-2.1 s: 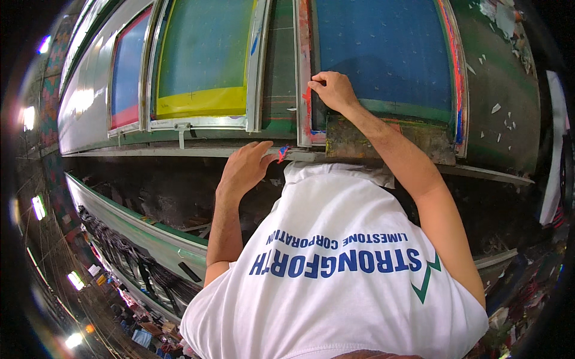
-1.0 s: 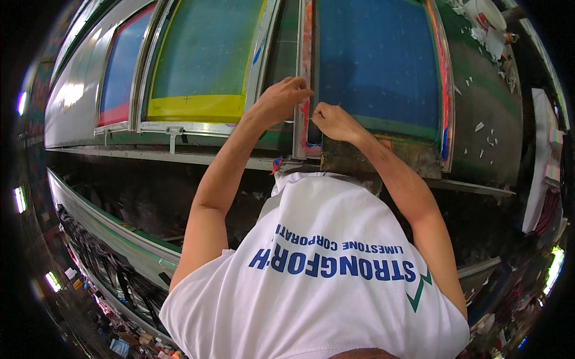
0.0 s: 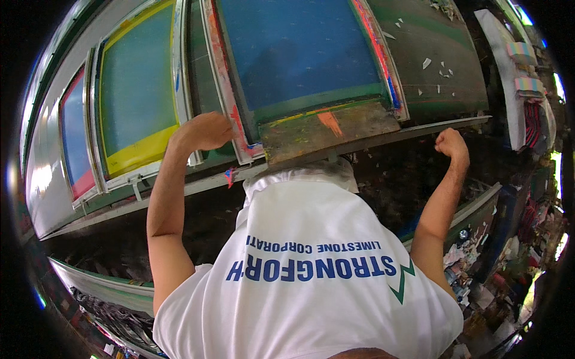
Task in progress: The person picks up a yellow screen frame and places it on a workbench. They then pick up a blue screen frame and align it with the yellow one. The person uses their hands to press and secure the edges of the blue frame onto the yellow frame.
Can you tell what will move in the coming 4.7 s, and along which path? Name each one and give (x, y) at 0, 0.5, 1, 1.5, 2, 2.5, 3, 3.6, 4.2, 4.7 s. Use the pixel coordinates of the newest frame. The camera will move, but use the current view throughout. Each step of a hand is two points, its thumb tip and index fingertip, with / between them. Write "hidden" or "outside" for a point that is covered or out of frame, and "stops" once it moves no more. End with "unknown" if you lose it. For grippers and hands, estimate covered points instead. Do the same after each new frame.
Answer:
blue mesh screen frame with wooden squeegee: (296, 47) (296, 47) (296, 47) (296, 47) (296, 48) (302, 39) (404, 36) (433, 46) (450, 55) (453, 39)
left hand: (229, 137)/(223, 135) (294, 99)/(290, 95) (379, 83)/(367, 82) (336, 65)/(326, 69) (227, 88)/(208, 88) (227, 84)/(214, 89) (311, 30)/(281, 25) (361, 6)/outside (382, 17)/(366, 7) (403, 14)/(390, 4)
right hand: (436, 143)/(440, 147) (403, 84)/(404, 83) (401, 90)/(399, 88) (389, 91)/(387, 82) (372, 77)/(384, 62) (392, 70)/(399, 57) (454, 90)/(462, 81) (460, 111)/(470, 109) (471, 126)/(482, 124) (474, 102)/(481, 100)

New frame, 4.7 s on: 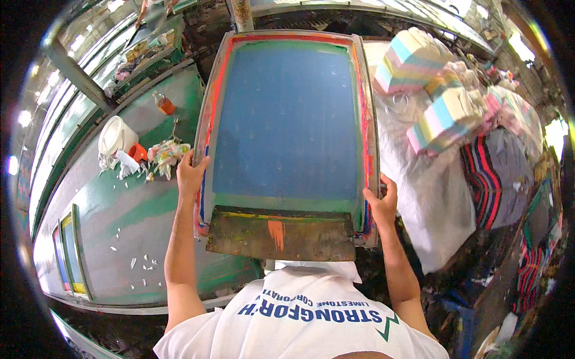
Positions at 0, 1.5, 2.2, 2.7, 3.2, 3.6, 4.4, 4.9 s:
blue mesh screen frame with wooden squeegee: (286, 133) (323, 12) (356, 7) (367, 3) outside outside outside (359, 1)
left hand: (207, 157)/(197, 152) (287, 11)/(284, 7) (334, 7)/(337, 5) (347, 3)/(348, 0) outside outside (340, 1)/outside (341, 7)/(334, 5)
right hand: (364, 190)/(379, 176) (357, 51)/(370, 54) (375, 43)/(388, 44) (384, 31)/(395, 32) (394, 18)/(401, 19) (382, 7)/(387, 8) (378, 8)/(378, 6) (380, 10)/(379, 7)

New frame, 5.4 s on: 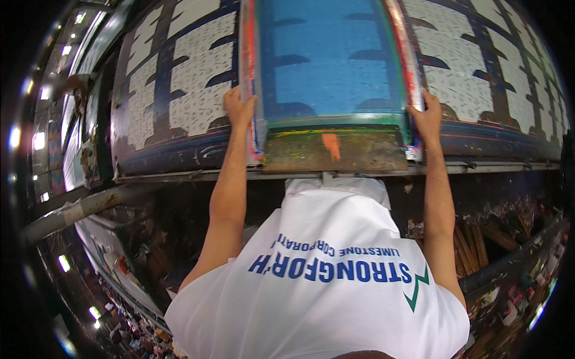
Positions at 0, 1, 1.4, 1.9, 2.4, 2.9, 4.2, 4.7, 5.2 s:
left hand: (255, 98)/(244, 88) (258, 104)/(249, 93) (251, 112)/(248, 107) (249, 108)/(245, 105) (226, 101)/(221, 103) (245, 151)/(243, 143) (254, 117)/(246, 114) (256, 113)/(245, 118) (234, 121)/(236, 129)
right hand: (408, 107)/(421, 88) (426, 121)/(429, 118) (410, 109)/(410, 104) (400, 112)/(401, 107) (400, 112)/(400, 107) (398, 93)/(399, 91) (392, 71)/(395, 71) (393, 70)/(396, 71) (369, 68)/(370, 64)

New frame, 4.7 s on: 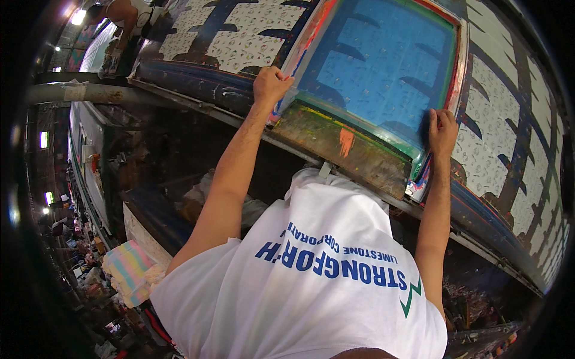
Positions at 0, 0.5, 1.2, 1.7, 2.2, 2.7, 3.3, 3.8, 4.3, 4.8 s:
left hand: (292, 80)/(279, 79) (268, 76)/(266, 84) (284, 78)/(269, 92) (285, 81)/(269, 93) (283, 79)/(269, 92) stops
right hand: (433, 110)/(435, 113) (414, 96)/(416, 93) (298, 82)/(302, 83) (297, 84)/(305, 82) (312, 75)/(318, 77) (298, 81)/(301, 78) (298, 79)/(301, 80) (298, 79)/(303, 83) (297, 79)/(300, 80) (296, 82)/(298, 85)

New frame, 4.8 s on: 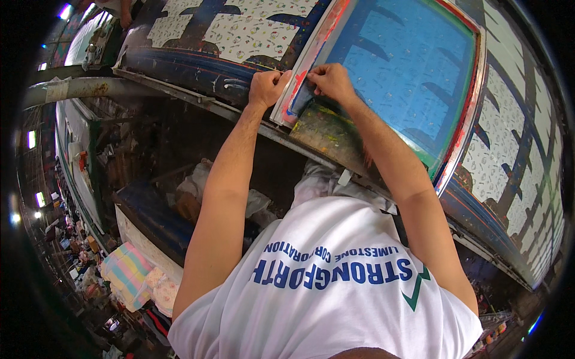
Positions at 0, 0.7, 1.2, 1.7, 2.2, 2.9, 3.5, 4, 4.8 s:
right hand: (308, 75)/(310, 78) (306, 74)/(314, 79) (280, 137)/(277, 136) (308, 86)/(310, 91) (304, 86)/(307, 90) (304, 85)/(313, 90) (302, 97)/(303, 99) (310, 88)/(313, 91) (306, 86)/(310, 92)

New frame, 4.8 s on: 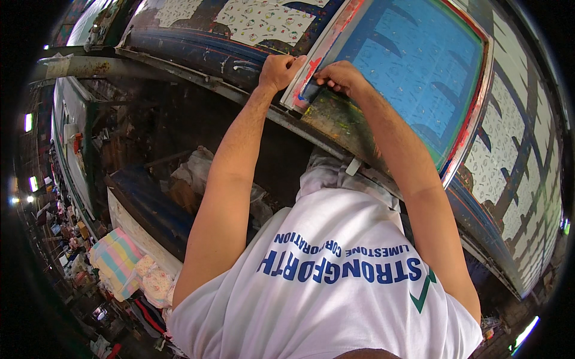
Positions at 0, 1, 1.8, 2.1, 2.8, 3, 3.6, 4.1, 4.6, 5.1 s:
left hand: (305, 59)/(289, 70) (305, 57)/(287, 70) (304, 57)/(287, 70) (305, 57)/(287, 71) (305, 57)/(287, 71) (304, 57)/(287, 70) (301, 57)/(290, 67) (302, 98)/(302, 89) (302, 93)/(302, 89) (302, 89)/(302, 88)
right hand: (316, 75)/(320, 80) (322, 73)/(325, 74) (313, 81)/(317, 78) (314, 81)/(317, 78) (312, 85)/(315, 83) (311, 84)/(314, 82) (304, 81)/(313, 79) stops

